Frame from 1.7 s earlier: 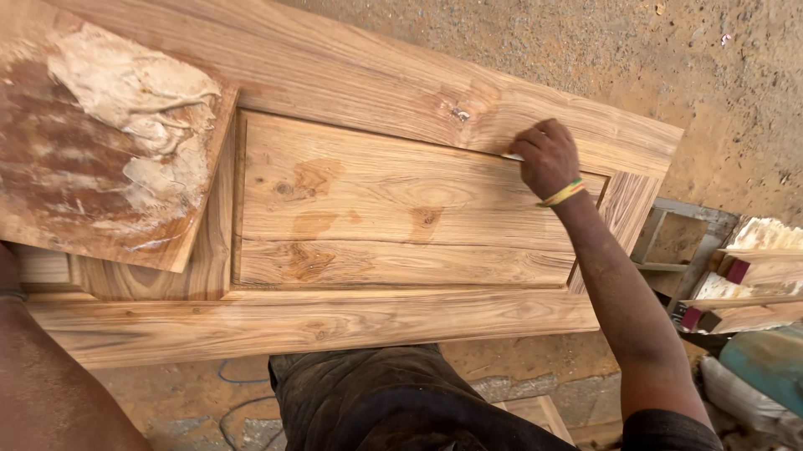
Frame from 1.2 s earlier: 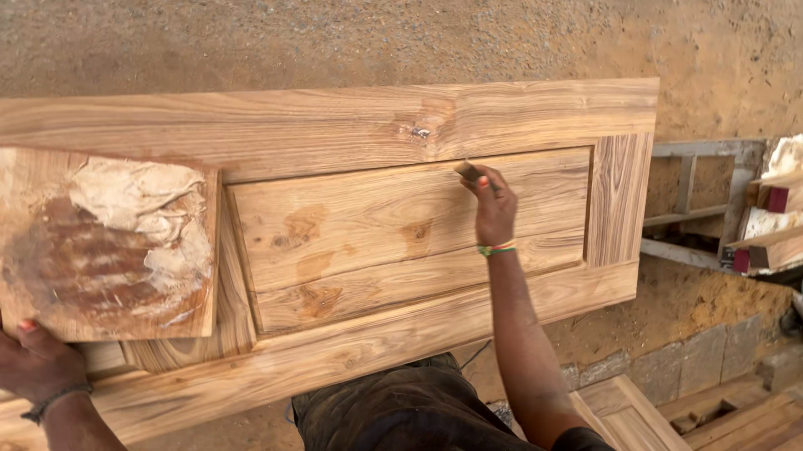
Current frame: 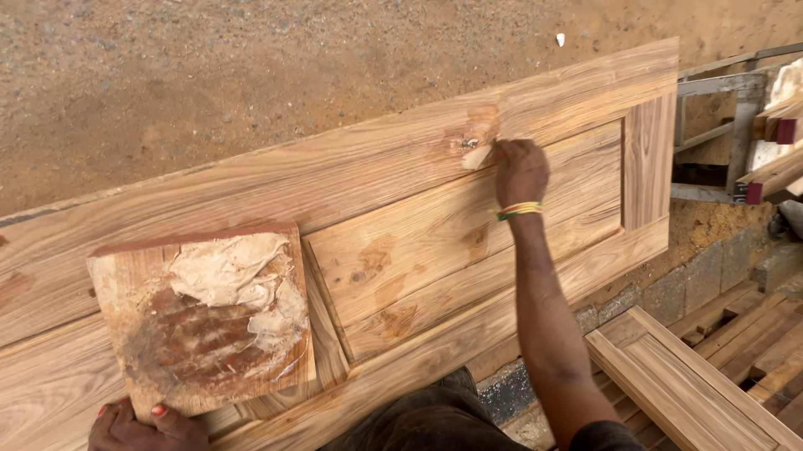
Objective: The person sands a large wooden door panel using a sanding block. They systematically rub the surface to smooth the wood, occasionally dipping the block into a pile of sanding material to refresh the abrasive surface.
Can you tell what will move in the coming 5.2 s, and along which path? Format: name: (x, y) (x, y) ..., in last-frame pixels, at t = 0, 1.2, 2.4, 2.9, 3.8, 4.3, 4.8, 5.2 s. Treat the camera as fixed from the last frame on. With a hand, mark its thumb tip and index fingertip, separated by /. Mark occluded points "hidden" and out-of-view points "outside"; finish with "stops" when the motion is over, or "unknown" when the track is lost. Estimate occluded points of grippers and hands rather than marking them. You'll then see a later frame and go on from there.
small flat putty scraper: (498, 148) (426, 178) (592, 167) (562, 145) (540, 152) (511, 111) (515, 139) (535, 115)
square wooden board with putty: (205, 319) (206, 326) (423, 234) (460, 215) (450, 216) (442, 216) (434, 223) (433, 224)
left hand: (154, 406)/(134, 410) (153, 412)/(139, 412) (342, 279)/(310, 263) (384, 270)/(349, 250) (380, 267)/(347, 249) (372, 276)/(341, 257) (371, 273)/(342, 257) (371, 281)/(342, 263)
right hand: (503, 146)/(500, 141) (440, 176)/(438, 170) (603, 166)/(590, 157) (565, 152)/(565, 137) (548, 152)/(540, 145) (530, 118)/(510, 117) (524, 136)/(512, 138) (548, 120)/(532, 123)

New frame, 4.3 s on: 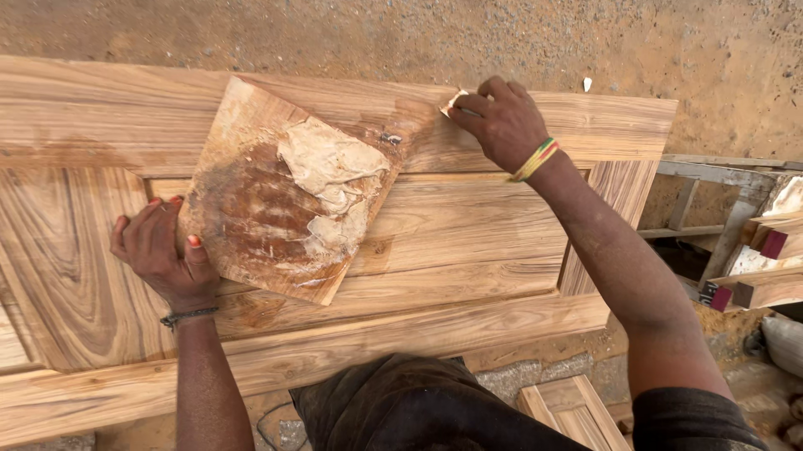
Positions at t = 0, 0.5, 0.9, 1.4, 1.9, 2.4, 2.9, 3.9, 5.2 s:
small flat putty scraper: (454, 104) (455, 140) (487, 122) (448, 96) (499, 163) (400, 218) (333, 219) (525, 303) (598, 270)
square wooden board with putty: (291, 192) (284, 194) (282, 192) (287, 191) (282, 188) (281, 183) (297, 178) (297, 157) (278, 216)
left hand: (188, 234)/(179, 201) (191, 231)/(181, 202) (188, 240)/(180, 208) (190, 239)/(184, 205) (185, 232)/(176, 197) (186, 226)/(167, 196) (197, 208)/(185, 185) (226, 216)/(207, 188) (285, 326)/(233, 318)
right hand: (474, 120)/(451, 111) (465, 140)/(452, 139) (500, 132)/(481, 130) (470, 94)/(453, 97) (513, 163)/(498, 162) (413, 225)/(400, 215) (348, 228)/(328, 213) (531, 318)/(523, 305) (605, 274)/(602, 262)

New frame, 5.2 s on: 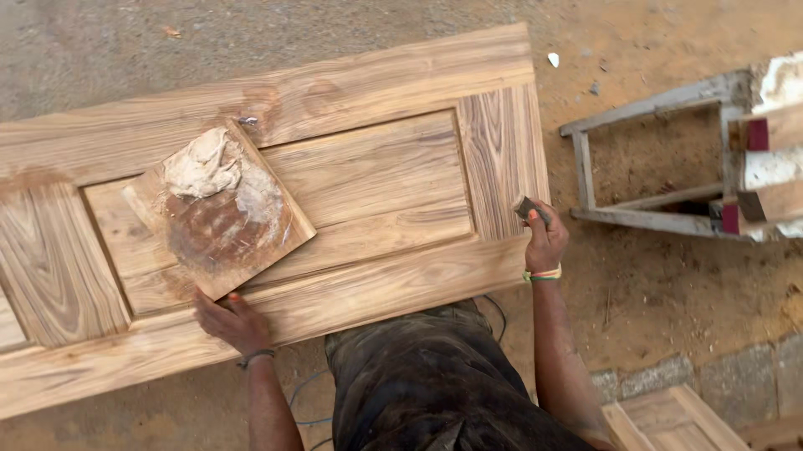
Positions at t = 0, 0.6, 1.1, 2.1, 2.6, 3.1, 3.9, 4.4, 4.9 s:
small flat putty scraper: (528, 209) (513, 182) (507, 157) (437, 93) (443, 95) (428, 75) (482, 93) (432, 100) (481, 101)
square wooden board with putty: (220, 208) (221, 224) stops
left hand: (233, 295)/(198, 293) (357, 265)/(337, 241) (367, 233)/(355, 219) (378, 99)/(348, 78) stops
right hand: (535, 210)/(532, 201) (519, 183)/(516, 174) (519, 156)/(513, 145) (446, 97)/(432, 89) (452, 95)/(442, 92) (439, 80)/(426, 79) (490, 93)/(478, 96) (438, 96)/(432, 102) (489, 101)/(476, 96)

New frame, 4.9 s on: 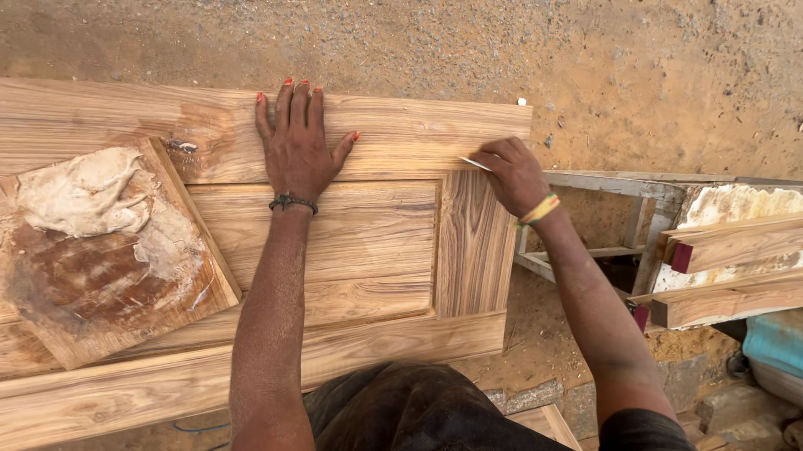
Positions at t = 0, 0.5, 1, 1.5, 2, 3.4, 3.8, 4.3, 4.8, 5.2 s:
small flat putty scraper: (476, 163) (402, 124) (525, 167) (505, 147) (475, 166) (497, 136) (391, 132) (492, 165) (466, 190) (460, 147)
right hand: (483, 166)/(471, 156) (411, 119)/(403, 122) (531, 171)/(522, 165) (511, 156)/(511, 140) (483, 178)/(480, 163) (510, 128)/(506, 128) (397, 129)/(397, 127) (493, 167)/(490, 157) (474, 191)/(472, 183) (472, 149)/(468, 142)

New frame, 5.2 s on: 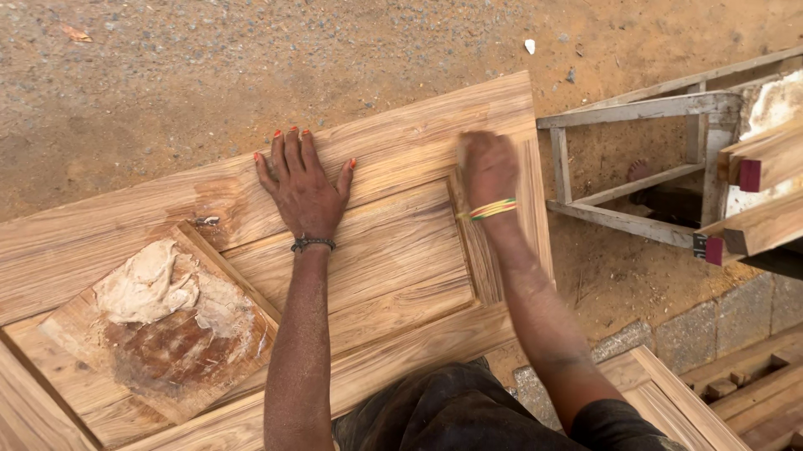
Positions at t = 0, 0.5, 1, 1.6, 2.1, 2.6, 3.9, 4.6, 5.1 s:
small flat putty scraper: (463, 145) (464, 154) (490, 194) (475, 179) (492, 167) (515, 159) (531, 168) (505, 149) (444, 170)
right hand: (476, 143)/(470, 137) (472, 155)/(458, 152) (495, 189)/(482, 185) (479, 176)/(468, 169) (496, 165)/(485, 156) (522, 160)/(513, 151) (543, 170)/(534, 162) (513, 149)/(513, 143) (455, 166)/(455, 158)

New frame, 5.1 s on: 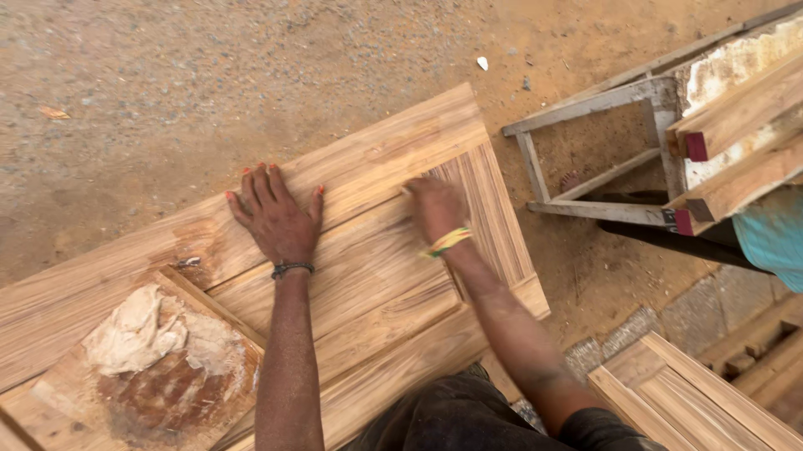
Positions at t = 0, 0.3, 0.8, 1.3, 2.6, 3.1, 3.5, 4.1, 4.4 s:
small flat putty scraper: (408, 190) (486, 124) (473, 162) (439, 195) (483, 226) (429, 215) (449, 247) (423, 194) (436, 244)
right hand: (417, 185)/(417, 178) (492, 133)/(483, 125) (481, 160)/(473, 155) (447, 192)/(440, 184) (483, 227)/(478, 216) (441, 219)/(437, 211) (454, 259)/(446, 248) (436, 201)/(426, 193) (443, 247)/(434, 239)

